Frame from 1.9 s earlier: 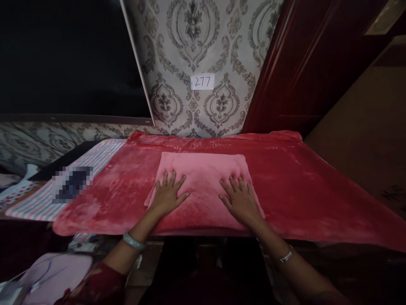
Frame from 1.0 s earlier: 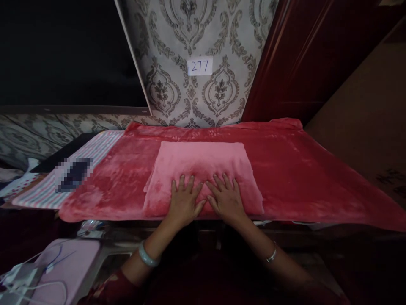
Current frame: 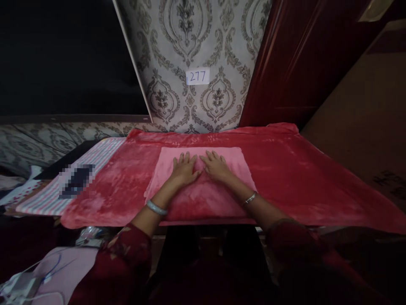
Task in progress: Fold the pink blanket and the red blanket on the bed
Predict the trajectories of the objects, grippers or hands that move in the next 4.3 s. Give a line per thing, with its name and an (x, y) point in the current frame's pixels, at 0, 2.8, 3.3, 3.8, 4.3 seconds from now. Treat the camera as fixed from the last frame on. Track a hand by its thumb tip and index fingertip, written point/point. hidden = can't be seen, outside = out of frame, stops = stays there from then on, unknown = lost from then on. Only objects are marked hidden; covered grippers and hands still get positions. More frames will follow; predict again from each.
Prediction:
left hand: (199, 172)/(195, 157) (145, 194)/(152, 189) (198, 188)/(191, 169) (196, 190)/(190, 172) (197, 160)/(189, 149)
right hand: (206, 168)/(201, 158) (261, 201)/(252, 192) (208, 186)/(210, 171) (209, 188)/(210, 173) (203, 158)/(207, 149)

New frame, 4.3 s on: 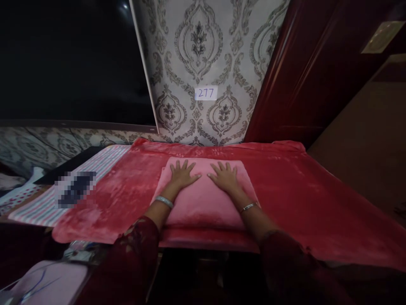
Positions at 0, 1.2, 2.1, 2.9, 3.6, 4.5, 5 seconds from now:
left hand: (201, 174)/(194, 162) (211, 225)/(217, 205) (186, 220)/(188, 201) (185, 224)/(188, 205) (245, 236)/(249, 208) (240, 239)/(244, 212) (178, 220)/(177, 204)
right hand: (208, 173)/(212, 163) (197, 174)/(194, 165) (177, 186)/(171, 177) (172, 170)/(171, 163) (217, 179)/(212, 169) (218, 165)/(216, 158) (167, 193)/(159, 185)

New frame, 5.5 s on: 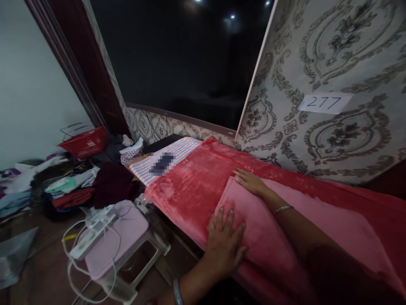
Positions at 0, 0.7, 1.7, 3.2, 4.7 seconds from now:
folded pink blanket: (298, 237) (298, 237) (298, 237) (313, 239) (308, 246)
left hand: (243, 247)/(244, 224) (299, 303)/(302, 265) (270, 222)/(265, 200) (322, 285)/(346, 276) (216, 220)/(218, 203)
right hand: (234, 178)/(232, 171) (271, 220)/(261, 203) (350, 269)/(346, 245) outside outside

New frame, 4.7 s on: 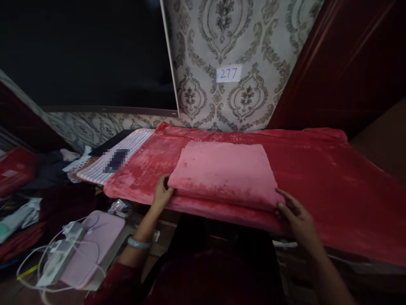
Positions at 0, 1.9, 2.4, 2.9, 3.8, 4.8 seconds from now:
left hand: (172, 188)/(173, 175) (193, 138)/(189, 138) (189, 141)/(187, 143) (191, 138)/(188, 139) (195, 139)/(191, 136) (196, 190)/(208, 178)
right hand: (276, 201)/(274, 189) (250, 146)/(253, 144) (255, 145)/(258, 145) (255, 145)/(253, 146) (250, 143)/(253, 137) (247, 197)/(239, 180)

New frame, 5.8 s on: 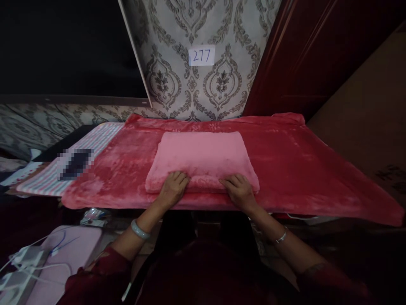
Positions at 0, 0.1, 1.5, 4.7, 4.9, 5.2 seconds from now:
left hand: (184, 182)/(190, 181) (184, 183)/(190, 181) (169, 189)/(169, 173) unknown
right hand: (227, 183)/(218, 181) (227, 184)/(217, 182) (241, 190)/(235, 173) (235, 146)/(231, 149) (236, 153)/(231, 154) (243, 140)/(246, 126)

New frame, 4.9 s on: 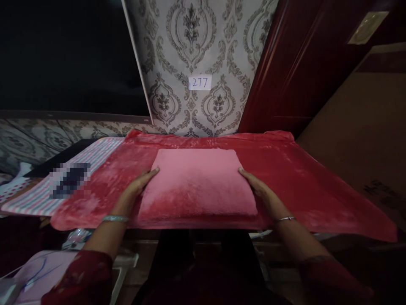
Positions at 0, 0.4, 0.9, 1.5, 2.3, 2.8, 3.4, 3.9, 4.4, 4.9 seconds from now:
folded pink blanket: (198, 181) (200, 169) (202, 175) stops
left hand: (162, 169)/(162, 170) (162, 154)/(156, 144) (159, 178)/(157, 176) (158, 185)/(156, 190) (157, 200)/(154, 197) (156, 199)/(154, 200) (183, 172)/(178, 159) (190, 174)/(186, 162) (212, 195)/(215, 179) (211, 196)/(215, 180)
right hand: (235, 168)/(229, 169) (241, 156)/(242, 143) unknown

